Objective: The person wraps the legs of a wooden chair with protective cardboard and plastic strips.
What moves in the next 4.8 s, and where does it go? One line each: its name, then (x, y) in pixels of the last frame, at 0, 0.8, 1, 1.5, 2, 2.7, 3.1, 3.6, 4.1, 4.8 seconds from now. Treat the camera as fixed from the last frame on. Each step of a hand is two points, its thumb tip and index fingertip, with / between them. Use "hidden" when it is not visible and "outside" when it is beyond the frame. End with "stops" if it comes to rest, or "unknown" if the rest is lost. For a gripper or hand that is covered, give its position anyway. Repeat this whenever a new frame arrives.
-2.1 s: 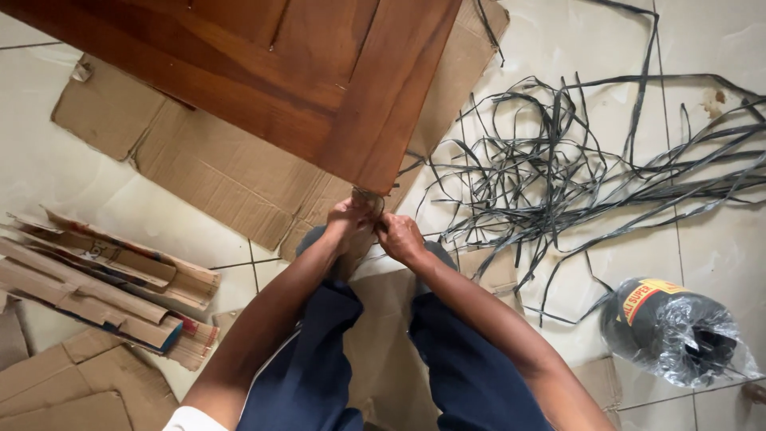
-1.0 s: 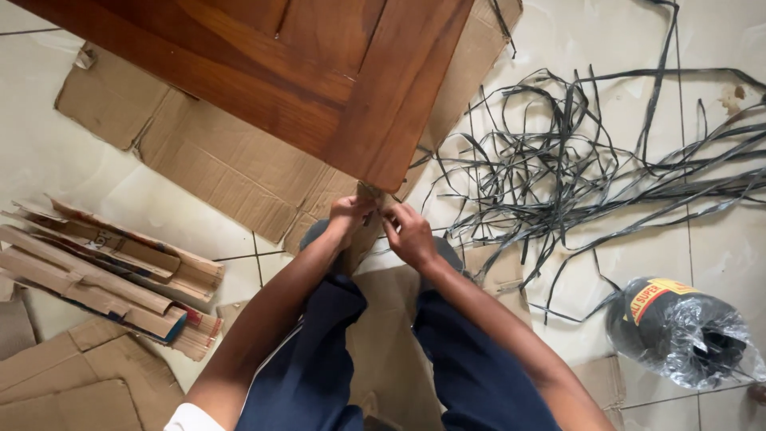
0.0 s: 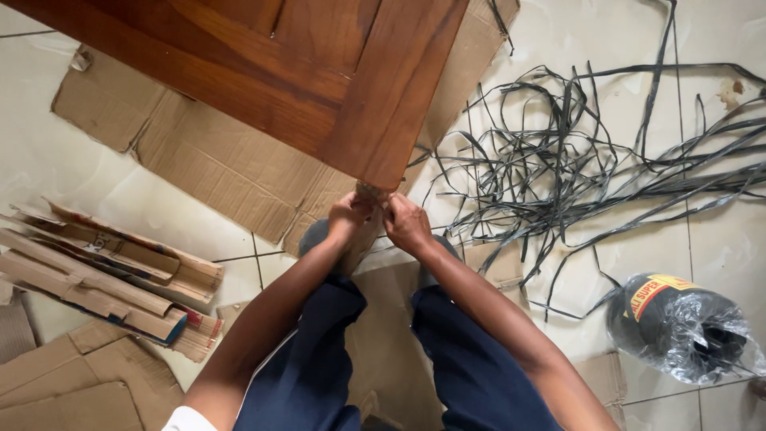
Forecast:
left hand: (372, 206)/(372, 199) (375, 201)/(368, 201) (374, 200)/(370, 199) (370, 195)/(372, 199) (374, 200)/(374, 197) (368, 201)/(364, 203) (363, 199)/(365, 198) (363, 189)/(357, 189) (369, 203)/(372, 198) (381, 201)/(379, 196)
right hand: (385, 212)/(386, 203) (392, 210)/(381, 199) (381, 204)/(378, 196) (384, 201)/(381, 195) (386, 201)/(387, 195) (390, 200)/(394, 194) (403, 187)/(405, 186) (403, 183)/(408, 179) (393, 200)/(394, 194) (389, 201)/(388, 194)

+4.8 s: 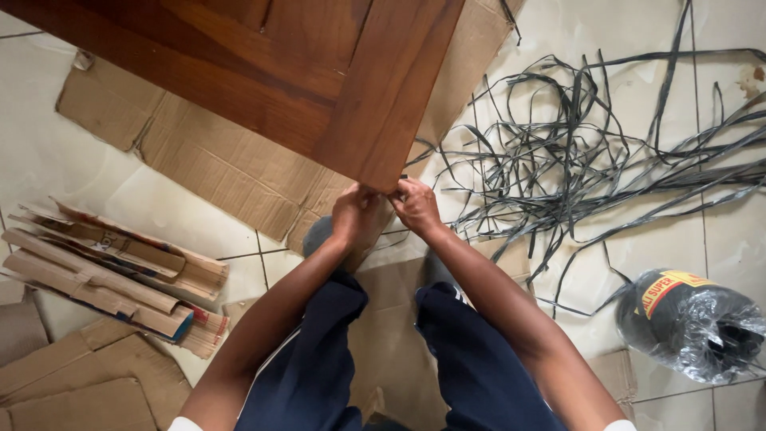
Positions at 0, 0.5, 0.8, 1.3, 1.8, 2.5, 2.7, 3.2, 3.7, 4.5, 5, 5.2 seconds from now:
right hand: (388, 194)/(386, 187) (390, 191)/(388, 183) (393, 189)/(392, 185) (392, 182)/(393, 178) (389, 183)/(391, 180) (389, 182)/(393, 182) (386, 189)/(385, 184) (387, 193)/(385, 189) (386, 192)/(388, 188) (394, 191)/(401, 186) (390, 200)/(397, 195) (394, 209)/(399, 202)

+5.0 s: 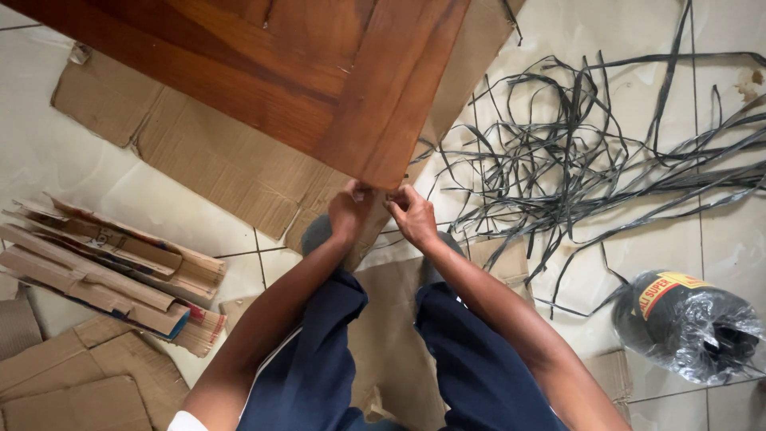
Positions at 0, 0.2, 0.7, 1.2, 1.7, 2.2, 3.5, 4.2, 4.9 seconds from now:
wooden chair: (302, 56) (302, 56) (302, 56) (302, 56) (302, 56) (302, 56) outside outside outside
black plastic strip: (378, 194) (375, 200) (369, 208) (369, 209) (368, 210) (368, 209) (457, 217) stops
left hand: (370, 189)/(368, 186) (371, 196)/(366, 195) (372, 209)/(368, 204) (373, 212)/(367, 208) (371, 213)/(367, 209) (372, 213)/(369, 209) outside outside outside
right hand: (388, 202)/(394, 197) (391, 211)/(396, 204) (428, 199)/(430, 198) (446, 202)/(448, 195) (456, 194)/(458, 193) (487, 187)/(492, 177) (380, 88)/(485, 8) outside outside

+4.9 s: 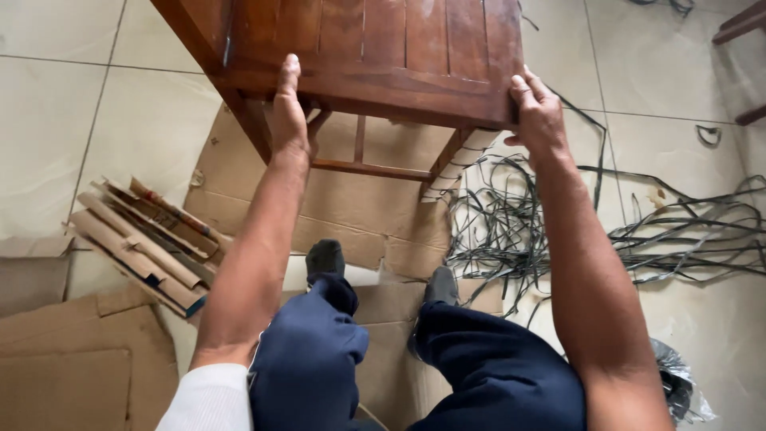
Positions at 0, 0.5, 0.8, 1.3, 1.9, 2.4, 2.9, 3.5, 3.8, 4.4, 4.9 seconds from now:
wooden chair: (377, 42) (362, 56) (350, 62) stops
rolled brown cardboard piece: (168, 227) (168, 227) (168, 227) (168, 227) (142, 228) (197, 263) (308, 278) (364, 202) (366, 203) (319, 202) (336, 212)
left hand: (289, 63)/(295, 59) (288, 81)/(287, 83) (296, 169)/(297, 161) (239, 263)/(218, 256) (207, 259)/(188, 255) (241, 288)/(216, 295) (327, 295)/(299, 283) (346, 243)/(337, 220) (347, 243)/(337, 225) (344, 234)/(349, 220) (341, 221)/(345, 220)
right hand: (517, 81)/(516, 66) (522, 91)/(514, 75) (521, 146)/(544, 127) (394, 237)/(394, 225) (359, 275)/(358, 261) (361, 272)/(351, 251) (343, 279)/(330, 222) (377, 210)/(370, 204) (390, 208)/(384, 200) (376, 250)/(381, 228) (386, 231)/(387, 208)

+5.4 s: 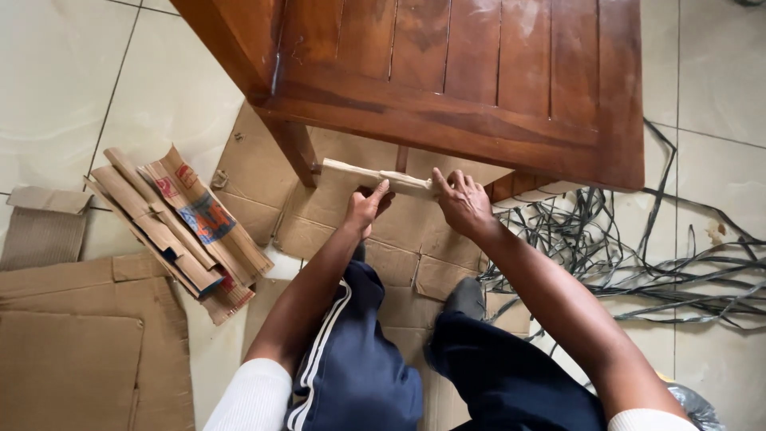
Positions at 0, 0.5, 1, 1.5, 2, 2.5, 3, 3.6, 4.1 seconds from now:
rolled brown cardboard piece: (385, 178) (398, 176) (415, 171) (423, 166) stops
black plastic strip: hidden hidden hidden hidden (525, 230) (515, 233) (521, 241) (518, 244) (549, 221)
left hand: (385, 183)/(386, 183) (386, 196)/(379, 165) (367, 187)/(366, 180) (401, 230)/(398, 217) (456, 262)/(457, 252) (443, 251)/(445, 249) (442, 248)/(442, 247) (442, 246)/(442, 244) (459, 239)/(460, 238)
right hand: (437, 198)/(434, 168) (436, 202)/(443, 192) (439, 205)/(444, 185) (487, 249)/(491, 232) (521, 234)/(526, 222) (518, 244)/(519, 233) (520, 241)/(523, 239) (522, 240)/(523, 247) (562, 213)/(561, 218)

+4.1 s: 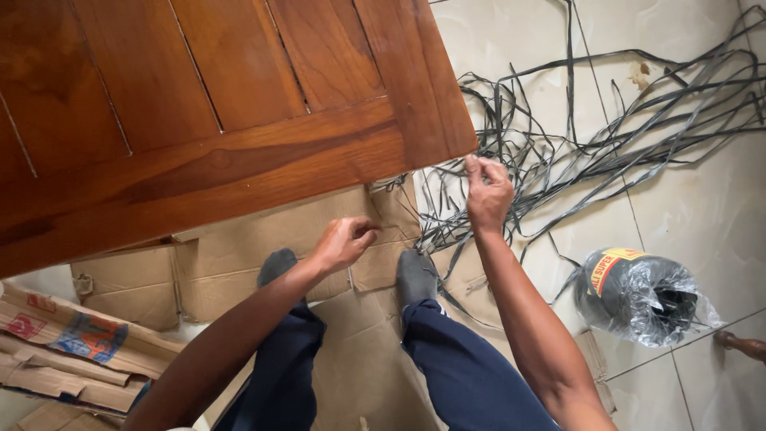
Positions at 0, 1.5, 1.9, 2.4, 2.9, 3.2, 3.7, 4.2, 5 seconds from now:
black plastic strip: (461, 170) (380, 225) (370, 223) (368, 232) (359, 205) (357, 200) (358, 200) (354, 199) (377, 235)
left hand: (375, 233)/(378, 226) (379, 215)/(389, 216) (354, 190)/(365, 193) (346, 201)/(336, 179) (348, 199)/(339, 179) (349, 177)/(342, 169) (348, 181)/(344, 170) (349, 188)/(343, 183) (347, 190)/(342, 183)
right hand: (471, 158)/(473, 162) (384, 245)/(377, 228) (381, 229)/(384, 237) (378, 239)/(377, 248) (358, 201)/(353, 198) (359, 203)/(356, 200) (357, 206)/(358, 208) (354, 200)/(346, 207) (339, 155)/(341, 137)

